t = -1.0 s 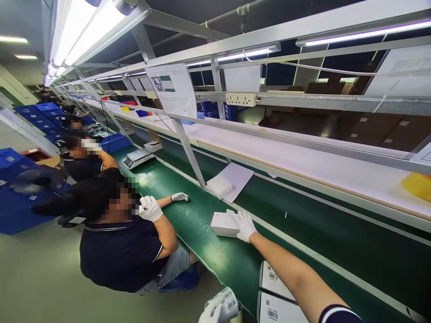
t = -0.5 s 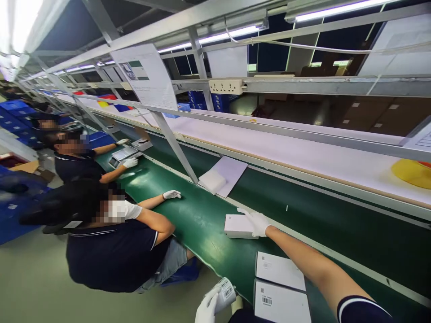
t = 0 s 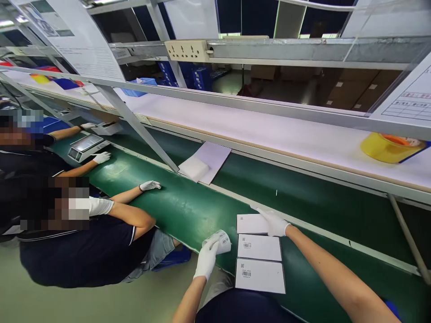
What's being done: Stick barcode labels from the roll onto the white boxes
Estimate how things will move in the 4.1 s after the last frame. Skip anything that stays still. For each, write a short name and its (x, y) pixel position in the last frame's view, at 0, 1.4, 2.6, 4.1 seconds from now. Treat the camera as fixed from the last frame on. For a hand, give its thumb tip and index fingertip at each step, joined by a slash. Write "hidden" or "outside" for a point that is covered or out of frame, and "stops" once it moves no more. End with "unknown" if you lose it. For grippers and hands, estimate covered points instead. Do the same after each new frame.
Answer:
barcode label roll: (219, 242) (233, 214) (233, 214) (252, 239)
left hand: (216, 243)/(220, 238) (243, 237)/(241, 216) (243, 238)/(241, 216) (254, 242)/(254, 227)
right hand: (271, 232)/(255, 207) (250, 226)/(250, 228) unknown

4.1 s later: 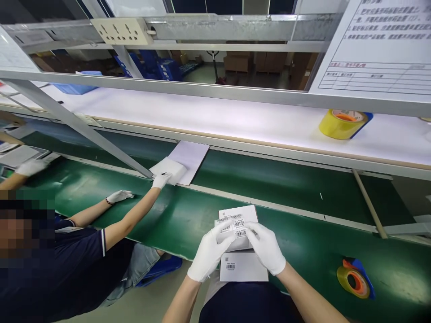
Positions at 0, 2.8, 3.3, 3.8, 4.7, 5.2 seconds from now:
barcode label roll: (234, 232) (254, 121) stops

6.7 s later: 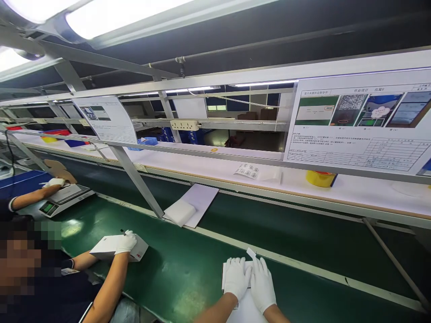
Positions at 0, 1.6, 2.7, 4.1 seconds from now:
white box: (120, 248) (168, 237) (171, 252) (172, 253)
left hand: (249, 267)/(247, 259) (165, 257)/(164, 245) (188, 310)/(187, 279) (187, 307)/(187, 277)

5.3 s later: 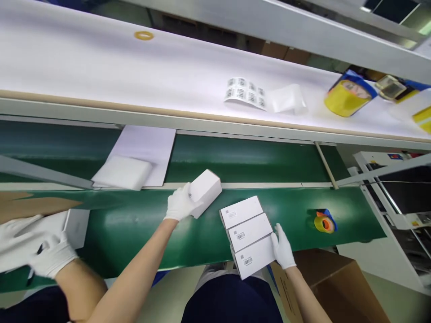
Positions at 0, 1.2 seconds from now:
white box: (202, 193) (237, 192)
left hand: (201, 201)/(189, 185) (232, 212)/(234, 198)
right hand: (273, 233)/(277, 224) (265, 212)/(255, 209)

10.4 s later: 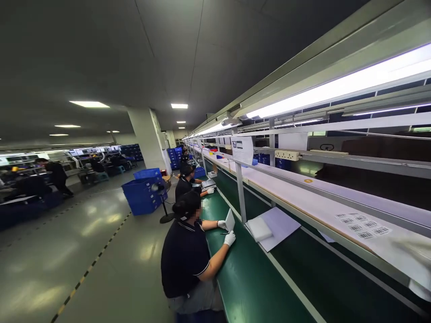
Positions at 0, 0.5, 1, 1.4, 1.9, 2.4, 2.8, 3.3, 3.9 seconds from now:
barcode label roll: (380, 233) (354, 291) outside outside outside outside (287, 315) outside outside

